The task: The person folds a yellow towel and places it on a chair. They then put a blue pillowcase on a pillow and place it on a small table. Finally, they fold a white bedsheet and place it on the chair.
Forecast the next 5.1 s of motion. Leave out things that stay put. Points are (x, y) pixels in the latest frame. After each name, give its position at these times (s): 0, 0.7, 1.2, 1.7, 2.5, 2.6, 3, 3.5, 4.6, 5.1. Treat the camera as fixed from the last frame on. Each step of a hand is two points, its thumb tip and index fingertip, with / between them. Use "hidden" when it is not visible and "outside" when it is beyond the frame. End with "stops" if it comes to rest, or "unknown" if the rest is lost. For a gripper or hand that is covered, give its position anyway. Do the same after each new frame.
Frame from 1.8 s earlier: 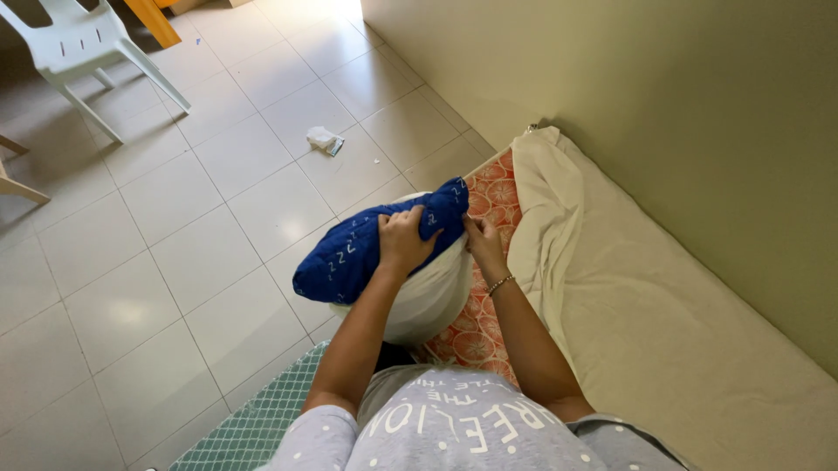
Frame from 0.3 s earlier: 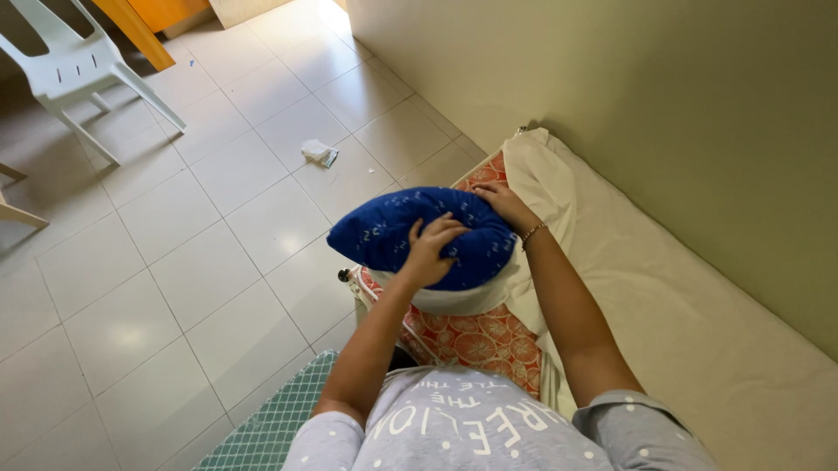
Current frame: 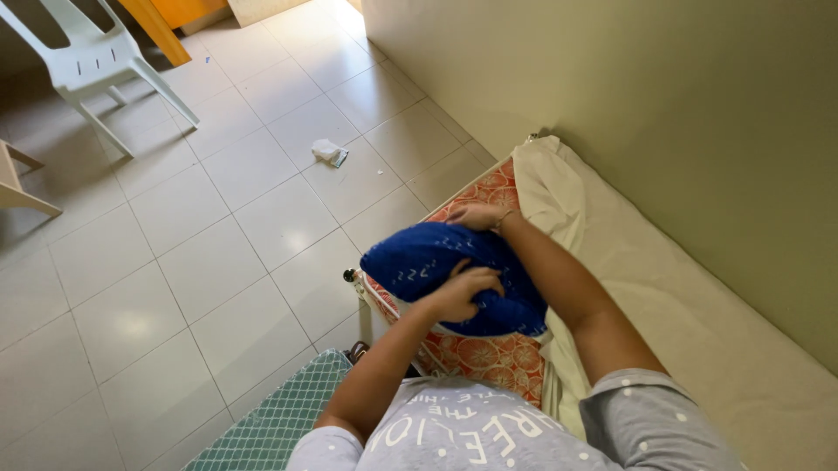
blue patterned pillow: (452, 277) (449, 295) (386, 247) (389, 260) (392, 251) (397, 251) (416, 246) (428, 279) (416, 257) (404, 260)
white pillowcase: (511, 336) (498, 279) (489, 236) (508, 246) (479, 295) (484, 300) (488, 325) (471, 365) (510, 273) (513, 286)
left hand: (472, 308)/(501, 296) (450, 257)/(446, 235) (426, 227)/(398, 201) (444, 232)/(429, 219) (436, 211)/(420, 208) (427, 207)/(411, 209) (451, 236)/(457, 219) (482, 288)/(473, 288) (428, 217)/(423, 207) (445, 245)/(428, 219)
right hand: (448, 222)/(441, 219) (465, 211)/(467, 228) (450, 246)/(442, 259) (461, 223)/(467, 223) (505, 231)/(509, 235) (516, 255)/(520, 247) (496, 226)/(485, 222) (460, 258)/(455, 259) (498, 249)/(494, 270) (484, 244)/(486, 239)

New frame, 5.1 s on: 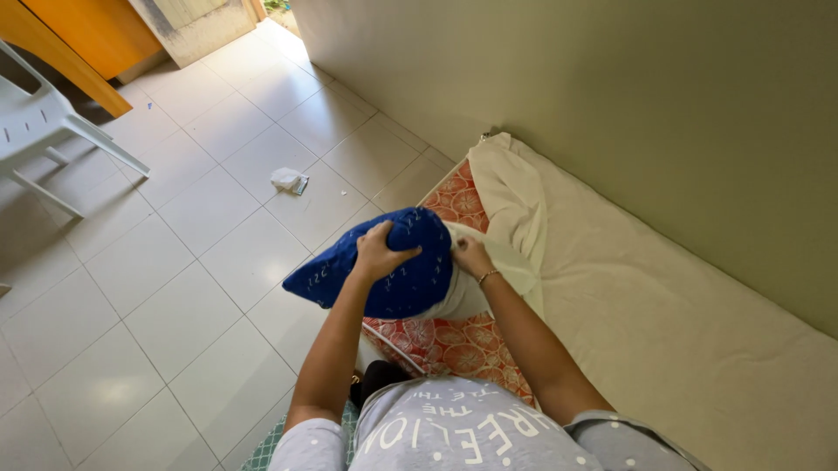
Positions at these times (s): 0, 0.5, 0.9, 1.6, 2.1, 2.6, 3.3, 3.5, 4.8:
blue patterned pillow: (380, 268) (349, 277) (352, 279) (347, 256) (342, 285) (302, 278) (220, 294) (231, 314) outside
white pillowcase: (491, 277) (482, 273) (474, 273) (459, 254) (453, 318) (443, 239) (298, 151) (254, 155) (60, 143)
left hand: (417, 246)/(397, 224) (412, 264)/(418, 234) (400, 268)/(384, 250) (379, 244)/(370, 237) (370, 266)/(358, 257) (290, 292)/(281, 309) (242, 252)/(169, 218) (222, 255)/(183, 251) outside
right hand: (457, 242)/(458, 237) (432, 256)/(437, 248) (447, 252)/(451, 243) (442, 192)/(452, 194) (410, 246)/(412, 248) (374, 226)/(375, 223) (263, 247)/(260, 245) (218, 255)/(220, 256) (61, 154)/(52, 155)

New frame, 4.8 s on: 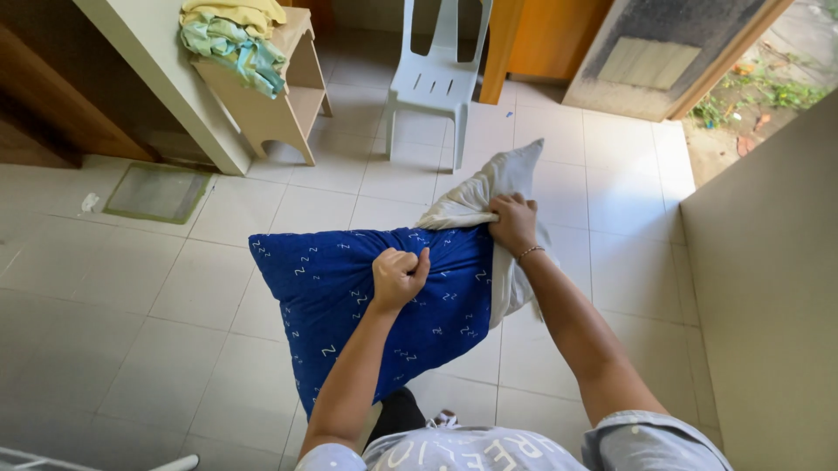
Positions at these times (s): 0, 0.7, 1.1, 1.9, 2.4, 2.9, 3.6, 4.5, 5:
blue patterned pillow: (373, 307) (378, 136) (379, 129) (353, 84) (353, 30) (370, 29) (383, 16) (339, 13) (330, 14)
white pillowcase: (500, 209) (484, 80) (471, 39) outside (448, 4) (462, 44) (469, 66) (437, 72) (446, 46)
left hand: (427, 249)/(406, 276) (413, 136)/(380, 87) (418, 108)/(401, 102) (412, 73)/(404, 66) (401, 39)/(394, 30) (399, 37)/(392, 29) (373, 21)/(365, 17) (329, 10)/(319, 13) (315, 19)/(308, 23)
right hand: (491, 217)/(485, 213) (472, 104)/(479, 90) (456, 94)/(468, 81) (446, 40)/(441, 34) (475, 24)/(473, 14) (492, 47)/(492, 44) (496, 92)/(500, 94) (468, 104)/(482, 99) (411, 97)/(406, 101)

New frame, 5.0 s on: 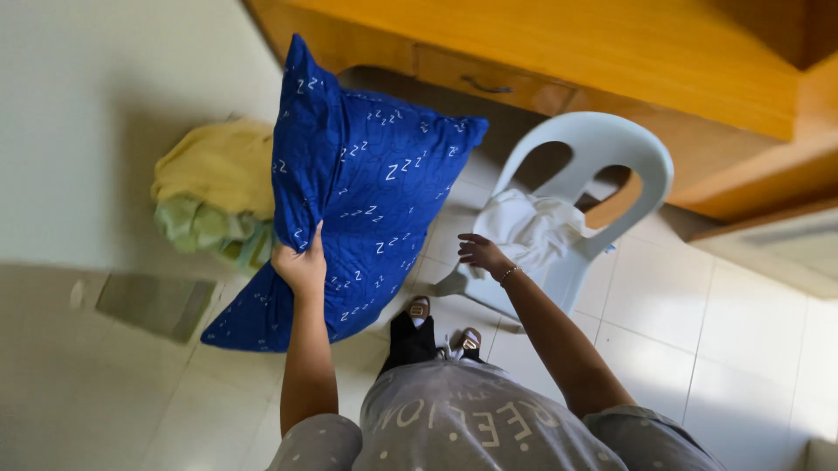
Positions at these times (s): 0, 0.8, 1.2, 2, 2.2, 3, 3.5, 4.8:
blue patterned pillow: (347, 203) (211, 372) (207, 397) (218, 437) (221, 406) (289, 299) (379, 248) (371, 242)
bunch of yellow and green towels: (216, 190) (216, 190) (216, 190) (269, 264) (274, 265) (429, 279) (582, 254) (592, 318)
left hand: (318, 219)/(307, 223) (200, 401)/(208, 420) (195, 434)/(194, 451) (206, 464)/outside (196, 440)/(203, 456) (259, 298)/(251, 301) (349, 273)/(343, 271) (339, 223)/(317, 234)
right hand: (465, 245)/(458, 238) (355, 258)/(372, 232) (301, 289)/(299, 228) (313, 272)/(299, 245) (313, 267)/(307, 245) (461, 276)/(474, 257) (583, 275)/(600, 262) (482, 184)/(485, 178)

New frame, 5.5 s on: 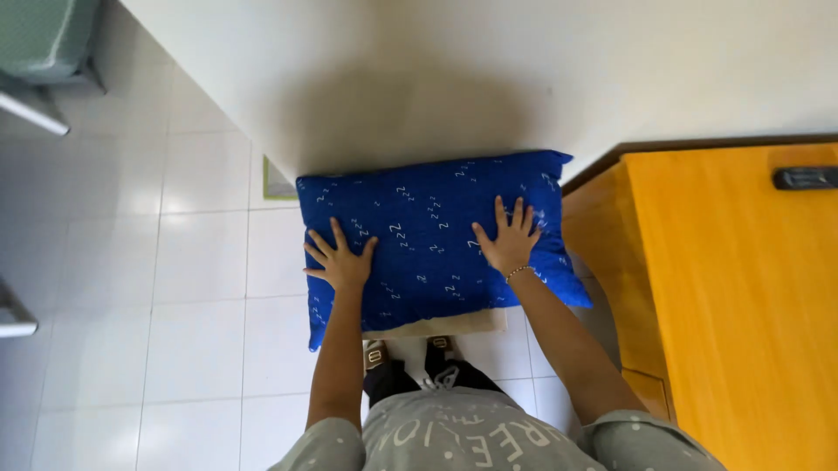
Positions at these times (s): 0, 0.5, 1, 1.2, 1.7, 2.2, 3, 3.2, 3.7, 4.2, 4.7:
blue patterned pillow: (435, 242) (429, 235) (411, 228) (411, 228) (411, 228) hidden hidden hidden hidden hidden hidden
left hand: (376, 240)/(332, 218) (365, 212)/(338, 193) (334, 282)/(312, 266) (263, 343)/(251, 330) outside outside outside outside outside outside outside
right hand: (474, 227)/(499, 195) (470, 217)/(491, 189) (419, 245)/(427, 223) (315, 290)/(310, 270) outside outside outside outside outside outside outside

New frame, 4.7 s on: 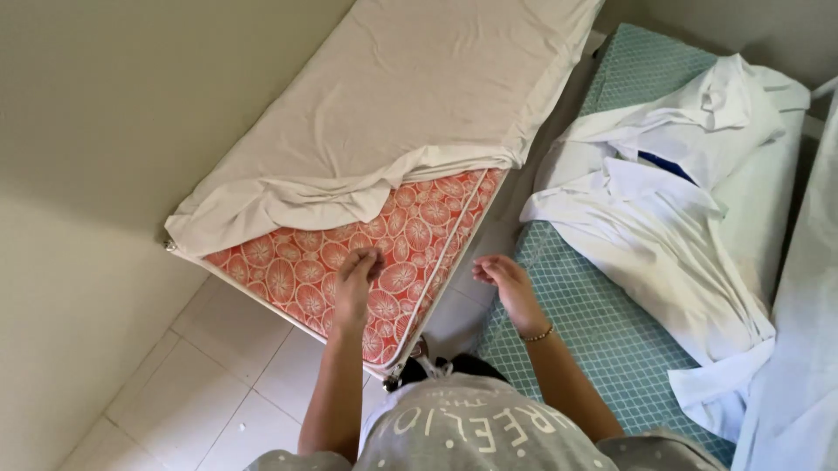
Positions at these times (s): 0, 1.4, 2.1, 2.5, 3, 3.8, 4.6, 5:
white bedsheet: (399, 111) (374, 72) (389, 37) outside (393, 16) (419, 22) (393, 15) (392, 29)
left hand: (370, 254)/(378, 251) (461, 117)/(450, 108) (482, 57)/(471, 29) outside outside outside/(531, 4) outside (545, 4)/(540, 12)
right hand: (490, 264)/(478, 264) (479, 122)/(488, 111) (483, 48)/(486, 44) outside/(511, 14) outside outside outside (530, 12)/(535, 12)

